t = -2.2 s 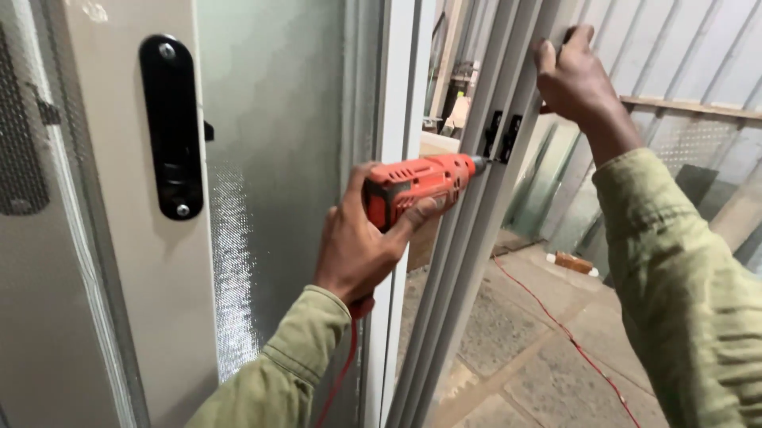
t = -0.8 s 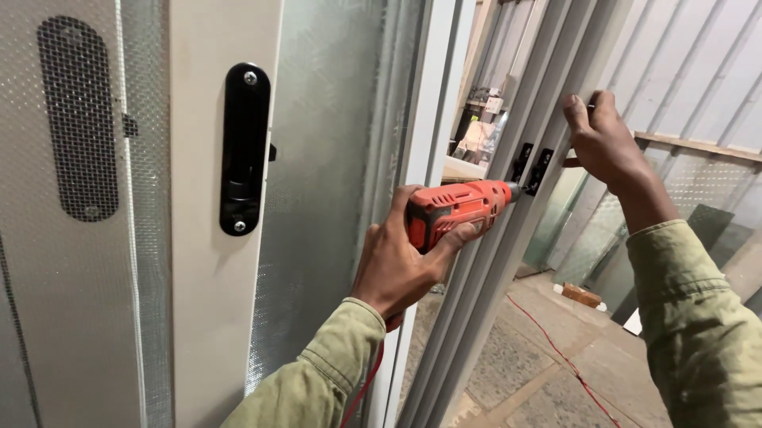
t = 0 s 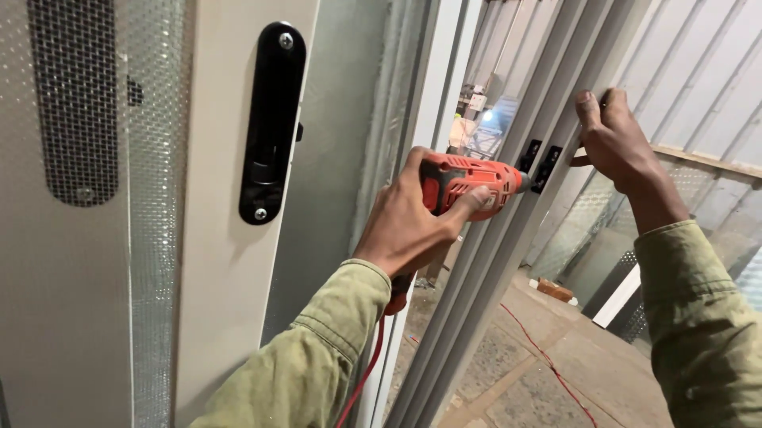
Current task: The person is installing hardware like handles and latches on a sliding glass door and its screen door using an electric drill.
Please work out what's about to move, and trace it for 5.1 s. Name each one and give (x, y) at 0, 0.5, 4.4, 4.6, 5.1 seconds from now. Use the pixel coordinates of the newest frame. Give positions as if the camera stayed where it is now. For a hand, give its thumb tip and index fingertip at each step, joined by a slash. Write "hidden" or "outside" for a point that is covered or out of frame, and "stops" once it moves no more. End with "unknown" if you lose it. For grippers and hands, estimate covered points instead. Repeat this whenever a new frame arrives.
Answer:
red corded electric drill: (464, 188) (462, 191) hidden hidden outside
right hand: (581, 93)/(587, 110) (580, 96)/(585, 114) outside/(149, 335) outside/(156, 414) outside

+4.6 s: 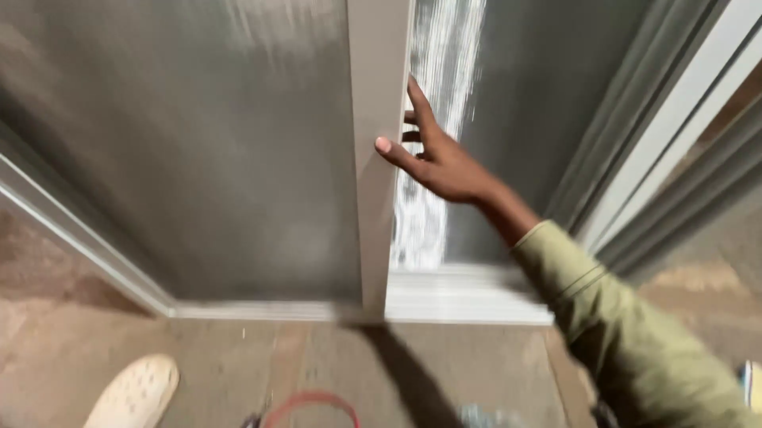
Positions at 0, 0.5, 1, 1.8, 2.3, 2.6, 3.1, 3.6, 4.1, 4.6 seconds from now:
clear plastic bag of screws: hidden (497, 411) (497, 411) (524, 386) (486, 367) (483, 372) (487, 366) (477, 368) stops
right hand: (385, 134)/(415, 66) (543, 328)/(537, 283) outside outside outside outside (495, 414)/(490, 390) (499, 422)/(494, 398) (513, 406)/(511, 376) (545, 398)/(548, 380)

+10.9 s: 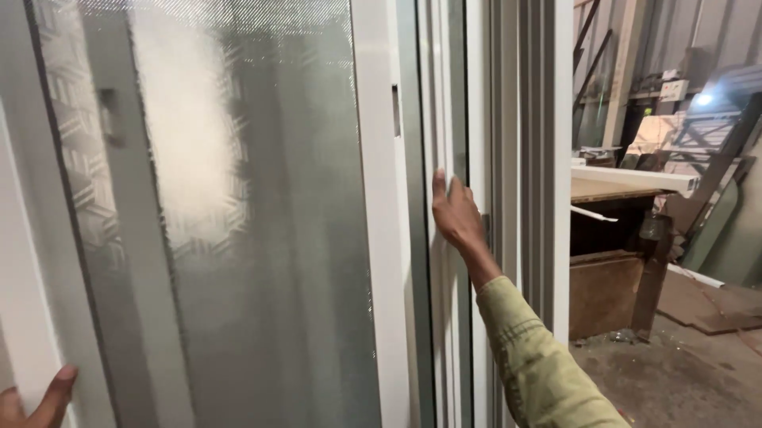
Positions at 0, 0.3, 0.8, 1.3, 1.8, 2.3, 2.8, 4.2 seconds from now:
white-framed mesh screen door: (226, 214) (226, 213) (228, 213) (247, 208) (225, 212) hidden hidden outside
white-framed sliding glass door: (304, 214) (261, 213) (253, 212) (267, 207) (259, 211) (296, 229) outside outside
left hand: (68, 352)/(40, 370) (82, 378)/(57, 378) (100, 358)/(71, 369) (111, 365)/(90, 372) (92, 366)/(57, 386) unknown
right hand: (440, 174)/(454, 178) (423, 175)/(415, 214) (409, 207)/(411, 203) (435, 200)/(419, 215) (422, 219)/(423, 234) (449, 219)/(447, 230) (422, 335)/(427, 329) outside

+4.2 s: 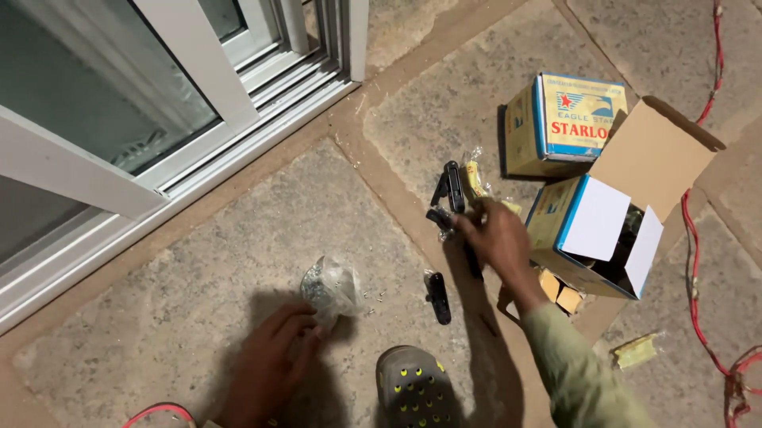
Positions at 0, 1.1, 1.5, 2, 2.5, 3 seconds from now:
slim black latch piece: (472, 252) (470, 249) (394, 287) (372, 67) hidden hidden
left hand: (317, 335)/(314, 319) (323, 300)/(318, 291) (381, 288)/(386, 269) (372, 87)/(348, 68) unknown
right hand: (451, 224)/(468, 212) (466, 261)/(473, 251) (408, 299)/(405, 292) (355, 155)/(366, 96) unknown

